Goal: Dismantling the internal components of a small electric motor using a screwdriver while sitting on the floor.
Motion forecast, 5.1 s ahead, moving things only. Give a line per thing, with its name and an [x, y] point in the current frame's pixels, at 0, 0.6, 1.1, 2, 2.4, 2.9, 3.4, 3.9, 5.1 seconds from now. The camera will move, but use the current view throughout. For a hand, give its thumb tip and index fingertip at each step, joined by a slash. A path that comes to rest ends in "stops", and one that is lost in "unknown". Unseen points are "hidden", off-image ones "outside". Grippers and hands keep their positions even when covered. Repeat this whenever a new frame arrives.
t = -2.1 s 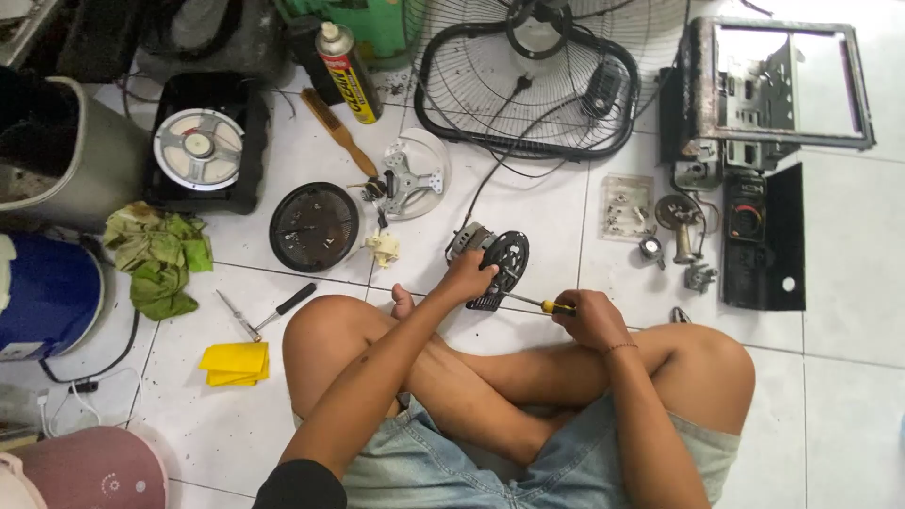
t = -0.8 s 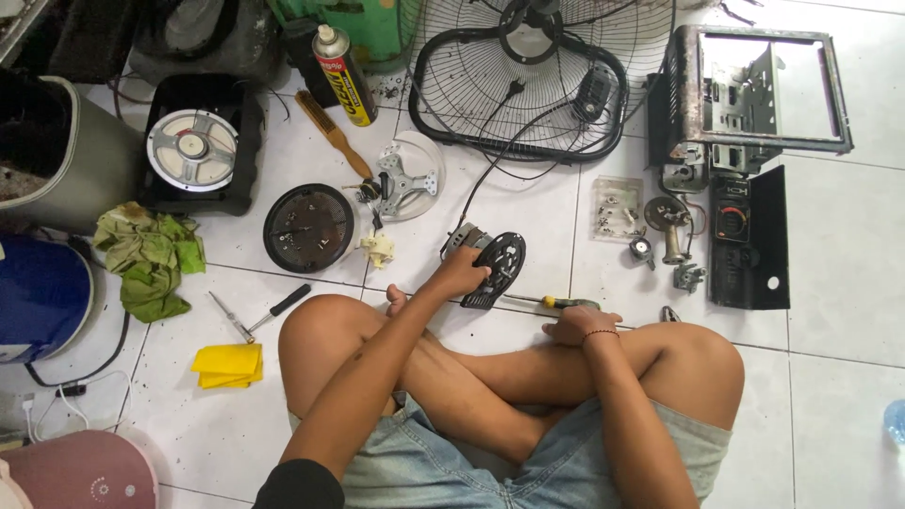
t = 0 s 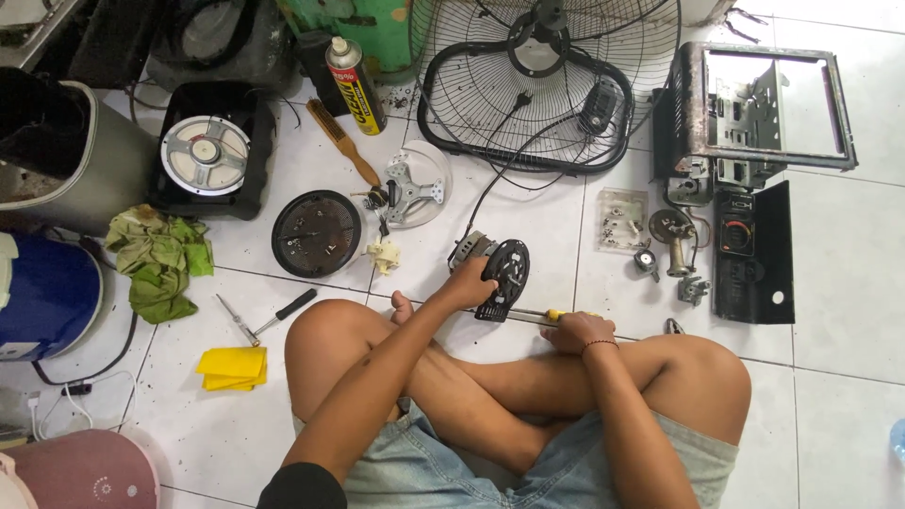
yellow and black screwdriver: [554, 315] [584, 298] stops
black perforated motor cover: [505, 279] [505, 283] [517, 286] [527, 305] [519, 314] stops
small metal electric motor: [474, 253] [479, 259] [490, 263] stops
left hand: [496, 282]/[497, 270] [492, 287]/[500, 282] [512, 301]/[515, 287] [517, 347]/[523, 320] [524, 302]/[523, 304] [522, 302]/[521, 301] [319, 201]/[323, 203] [308, 227]/[312, 224] [290, 218]/[285, 218]
right hand: [547, 330]/[565, 331] [561, 328]/[565, 326] [549, 327]/[553, 328] [557, 292]/[560, 288] [537, 299]/[537, 296] [531, 307]/[530, 295] [537, 301]/[536, 298] [532, 299]/[534, 297] [549, 296]/[567, 284]

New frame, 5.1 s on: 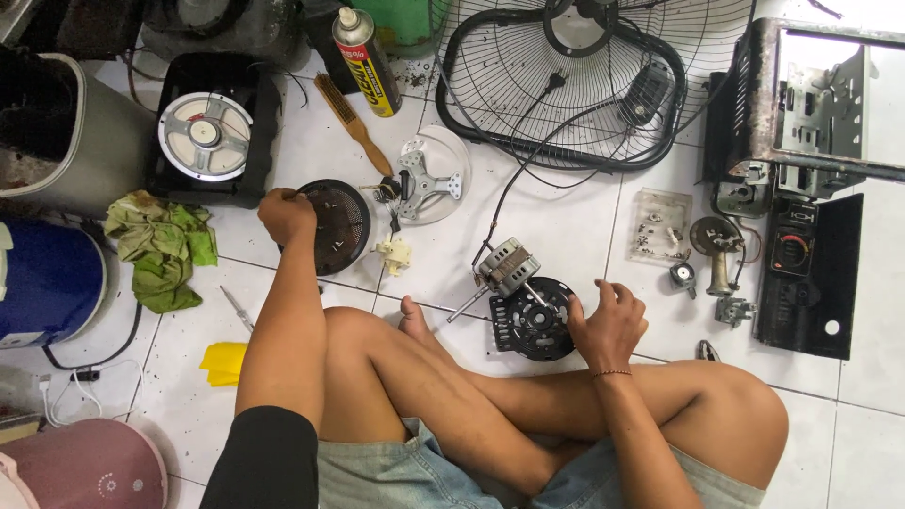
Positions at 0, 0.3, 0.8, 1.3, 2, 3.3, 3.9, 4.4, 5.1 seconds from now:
black perforated motor cover: [536, 320] [539, 317] [539, 314] [592, 310] [588, 287] [461, 183] [461, 183] [472, 183] [417, 175]
small metal electric motor: [508, 267] [508, 267] [508, 267] [508, 267] hidden [516, 272] [526, 280] stops
left hand: [299, 197]/[294, 196] [296, 183]/[295, 185] [490, 288]/[469, 285] [471, 291]/[466, 282] [530, 265]/[531, 258] [503, 260]/[478, 266] [446, 209]/[439, 223] [435, 206]/[436, 208] [404, 209]/[407, 208]
right hand: [575, 297]/[596, 285] [565, 312]/[582, 306] [569, 303]/[578, 307] [624, 293]/[623, 301] [628, 292]/[633, 296] [575, 298]/[578, 298] [564, 305]/[564, 301] [561, 307]/[561, 304] [561, 309]/[559, 307]

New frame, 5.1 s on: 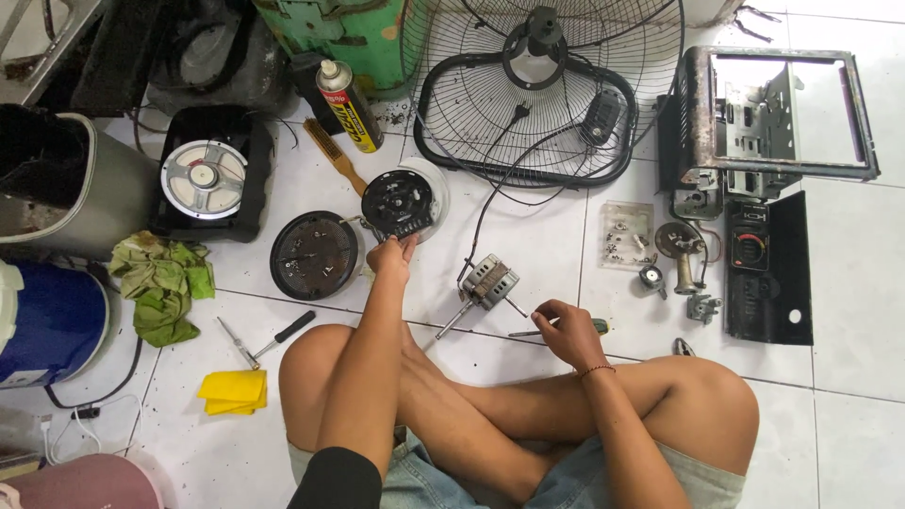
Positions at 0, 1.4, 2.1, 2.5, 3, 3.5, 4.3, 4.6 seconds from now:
left hand: [390, 237]/[393, 237] [539, 420]/[528, 438] [537, 422]/[520, 436] [529, 454]/[524, 452] [523, 442]/[522, 436] [535, 440]/[535, 438] [524, 416]/[525, 419] [516, 399]/[518, 399]
right hand: [538, 318]/[537, 316] [539, 314]/[541, 314] [537, 315]/[539, 315] [537, 316]/[541, 316] [557, 425]/[523, 367] [543, 446]/[518, 400] [542, 403]/[507, 380] [529, 384]/[498, 373]

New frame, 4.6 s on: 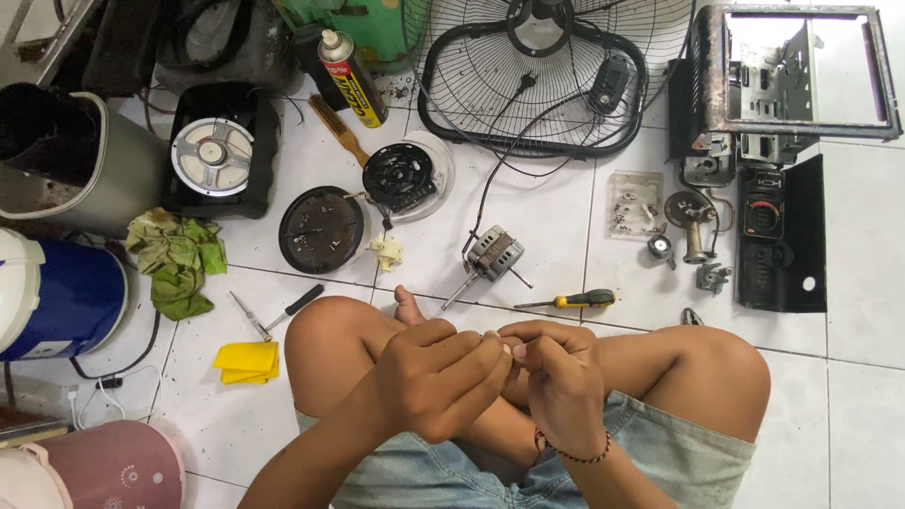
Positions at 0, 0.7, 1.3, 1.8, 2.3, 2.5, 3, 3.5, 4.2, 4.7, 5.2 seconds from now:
left hand: [506, 356]/[508, 356] [504, 390]/[502, 394] [500, 413]/[504, 417] [516, 419]/[512, 420] [517, 416]/[515, 421] [519, 416]/[515, 417] [511, 416]/[517, 402] [509, 417]/[507, 421] [517, 411]/[517, 411] [517, 396]/[517, 393] [494, 316]/[509, 303]
right hand: [527, 350]/[497, 339] [536, 359]/[526, 349] [533, 414]/[528, 385] [527, 428]/[524, 392] [525, 429]/[524, 393] [527, 429]/[524, 393] [529, 430]/[526, 397] [527, 428]/[527, 394] [529, 426]/[528, 389] [526, 417]/[524, 388] [536, 349]/[534, 322]

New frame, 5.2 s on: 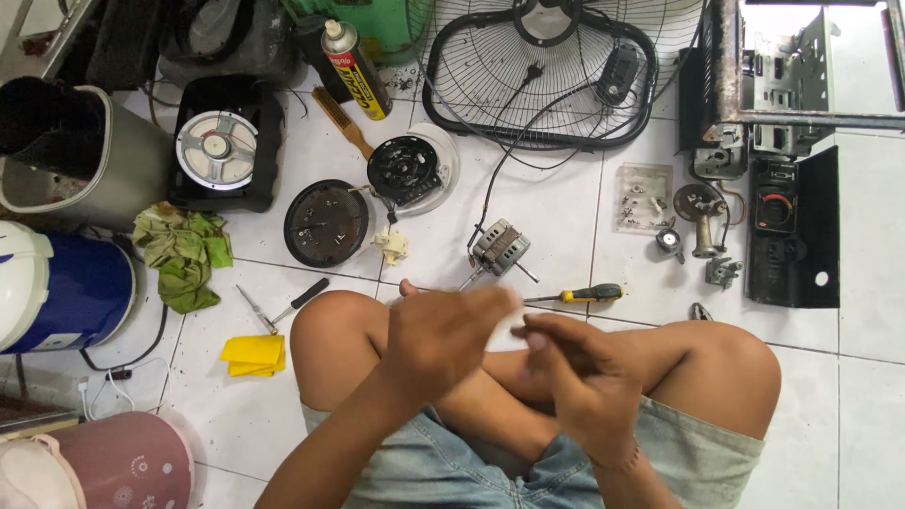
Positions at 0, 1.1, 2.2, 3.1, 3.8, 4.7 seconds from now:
yellow and black screwdriver: [573, 296] [573, 296] [555, 265] [565, 253] stops
small metal electric motor: [501, 246] [489, 267] [490, 254] [483, 278] [495, 279] [484, 284]
left hand: [493, 315]/[508, 302] [487, 262]/[476, 265] [493, 283]/[479, 249] [493, 266]/[475, 253] [477, 297]/[501, 269] [473, 317]/[470, 273]
right hand: [536, 347]/[533, 320] [563, 309]/[564, 284] [563, 268]/[573, 284] [576, 259]/[576, 275] stops

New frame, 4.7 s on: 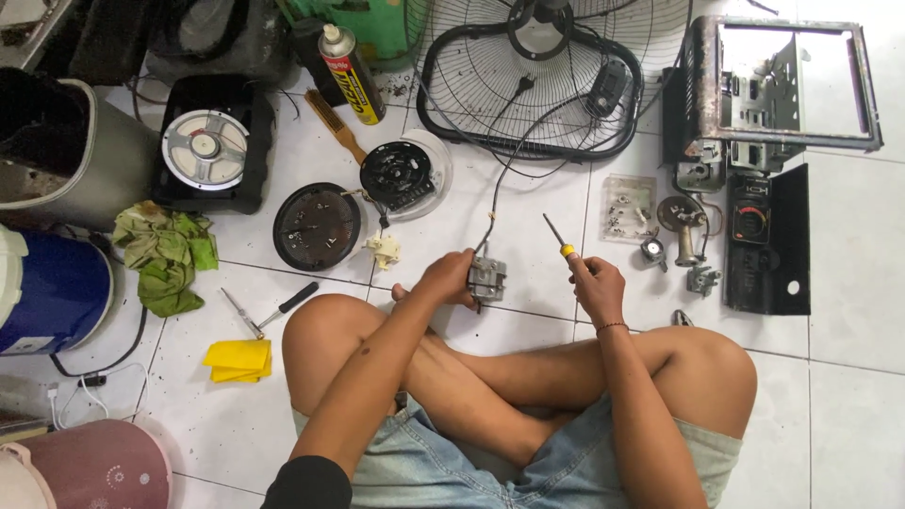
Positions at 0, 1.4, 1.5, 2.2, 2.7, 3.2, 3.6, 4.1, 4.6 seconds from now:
yellow and black screwdriver: [568, 252] [550, 271] [552, 266] [553, 283] [583, 298] [559, 314] [559, 258] [566, 243] [556, 250]
left hand: [472, 310]/[468, 267] [491, 300]/[497, 247] [491, 300]/[498, 249] [492, 302]/[499, 262] [488, 300]/[497, 256] stops
right hand: [575, 258]/[573, 271] [554, 283]/[556, 283] [554, 280]/[554, 274] [551, 294]/[545, 291] [593, 271]/[570, 268] [547, 294]/[557, 290] [562, 269]/[547, 269] [559, 273]/[565, 241] [567, 262]/[549, 268]

